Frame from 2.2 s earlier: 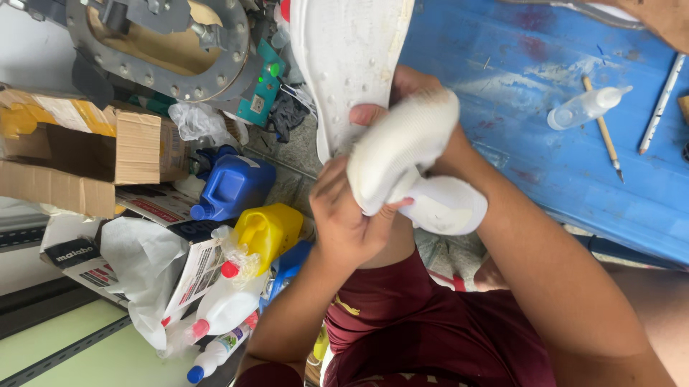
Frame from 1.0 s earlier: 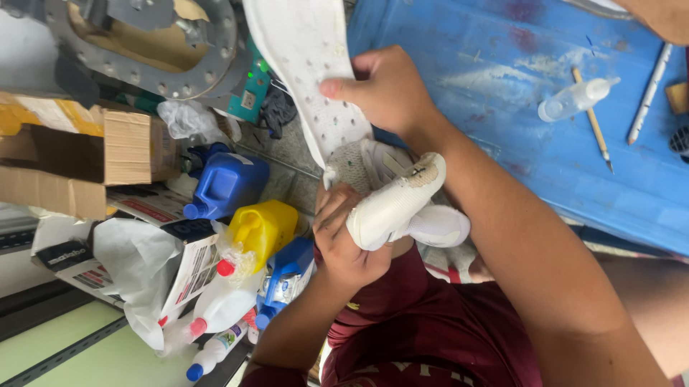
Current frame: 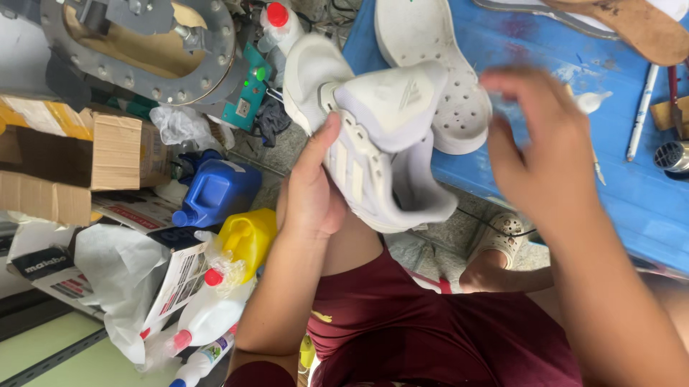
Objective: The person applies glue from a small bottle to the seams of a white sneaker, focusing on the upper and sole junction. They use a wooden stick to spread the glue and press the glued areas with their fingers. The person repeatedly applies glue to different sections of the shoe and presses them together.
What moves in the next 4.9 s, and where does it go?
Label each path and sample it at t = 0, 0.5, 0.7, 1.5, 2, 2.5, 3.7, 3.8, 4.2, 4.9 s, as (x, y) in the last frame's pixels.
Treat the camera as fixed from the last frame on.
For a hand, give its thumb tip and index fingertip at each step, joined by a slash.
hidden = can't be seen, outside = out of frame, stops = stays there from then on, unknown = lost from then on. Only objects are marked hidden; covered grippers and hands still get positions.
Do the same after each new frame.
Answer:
white sneaker upper: (366, 145) (423, 162) (439, 176) (460, 227) (462, 239) (478, 233) (489, 237) (470, 217) (445, 242) (464, 217)
left hand: (329, 123)/(357, 109) (387, 137)/(380, 112) (425, 155)/(394, 115) (440, 176)/(412, 110) (445, 184)/(425, 115) (449, 182)/(434, 150) (435, 204)/(455, 178) (405, 173)/(411, 159) (421, 116)/(424, 155) (459, 134)/(452, 110)
right hand: (494, 125)/(493, 93) (510, 229)/(522, 206) (518, 245)/(526, 229) (482, 286)/(459, 244) (476, 286)/(454, 251) (486, 285)/(471, 255) (462, 291)/(460, 251) (457, 333)/(445, 272) (480, 268)/(482, 192) (492, 285)/(489, 206)

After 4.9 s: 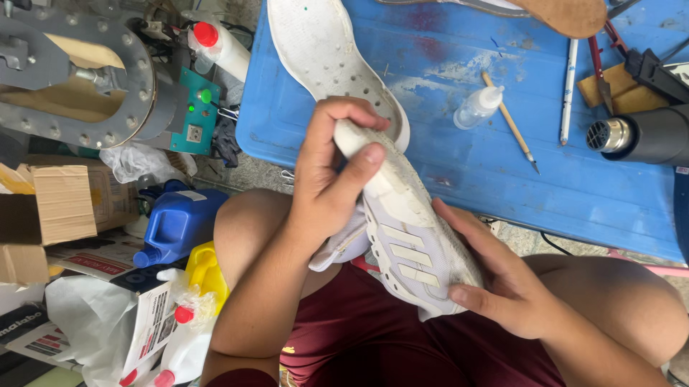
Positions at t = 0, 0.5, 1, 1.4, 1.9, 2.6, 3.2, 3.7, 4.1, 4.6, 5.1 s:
white sneaker upper: (407, 231) (426, 217) (426, 212) (427, 220) (418, 208) (469, 255) (487, 250) (494, 248) (491, 247) (481, 245) (491, 245)
left hand: (379, 150)/(369, 124) (401, 188)/(384, 144) (411, 204)/(379, 158) (448, 258)/(449, 229) (484, 259)/(493, 235) (465, 281)/(501, 214) (471, 281)/(488, 205) (473, 264)/(485, 238) (463, 242)/(457, 233) (410, 199)/(420, 206) (462, 258)/(460, 244)
right hand: (451, 294)/(440, 209) (478, 279)/(471, 216) (487, 291)/(486, 210) (501, 284)/(483, 219) (484, 290)/(487, 214) (485, 288)/(499, 208) (489, 280)/(512, 216) (487, 276)/(513, 219) (487, 279)/(508, 219) (490, 285)/(511, 227) (488, 280)/(510, 219)

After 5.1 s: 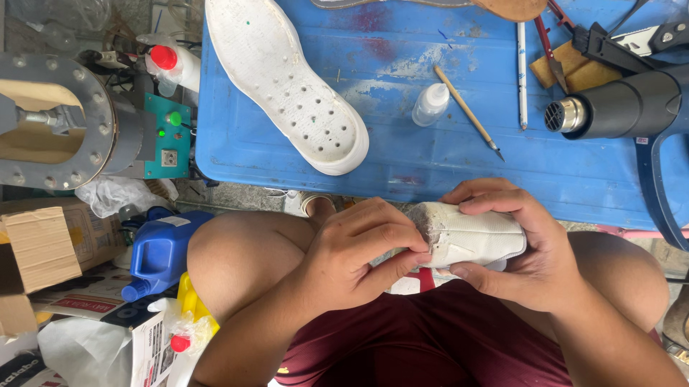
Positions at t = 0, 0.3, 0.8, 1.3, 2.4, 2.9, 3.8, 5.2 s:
white sneaker upper: (452, 239) (452, 239) (449, 246) (447, 250) (460, 244) (440, 254) (462, 209) (476, 191)
left hand: (425, 257)/(419, 244) (422, 259)/(413, 222) (425, 263)/(429, 239) (415, 281)/(425, 265) (422, 284)/(421, 212) (325, 185)/(414, 201) (376, 238)/(371, 204) (387, 259)/(358, 158)
right hand: (457, 273)/(468, 210) (464, 274)/(469, 210) (459, 278)/(463, 213) (464, 281)/(458, 202) (557, 224)/(546, 176) (521, 253)/(542, 207) (548, 206)/(578, 161) (578, 205)/(604, 139)

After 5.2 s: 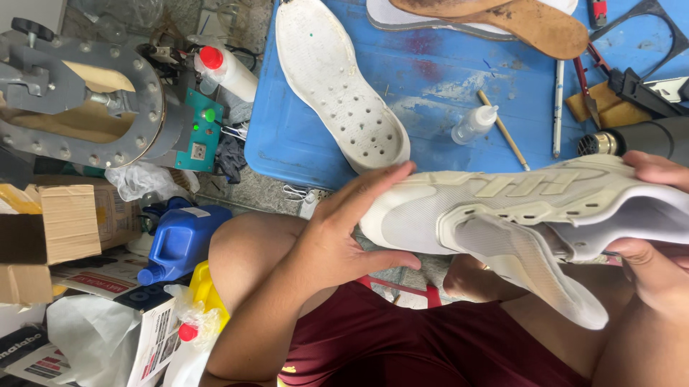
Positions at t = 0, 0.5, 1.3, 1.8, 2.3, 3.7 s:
white sneaker upper: (511, 213) (517, 213) (514, 228) (505, 231) (495, 245) (463, 257)
left hand: (418, 267)/(406, 167) (415, 267)/(408, 187) (412, 253)/(414, 200) (417, 259)/(420, 200) (460, 271)/(458, 211) (471, 284)/(465, 211)
right hand: (607, 239)/(639, 180) (612, 234)/(636, 164) (608, 249)/(624, 213) (586, 248)/(625, 182) (549, 264)/(564, 198) (491, 280)/(495, 213)

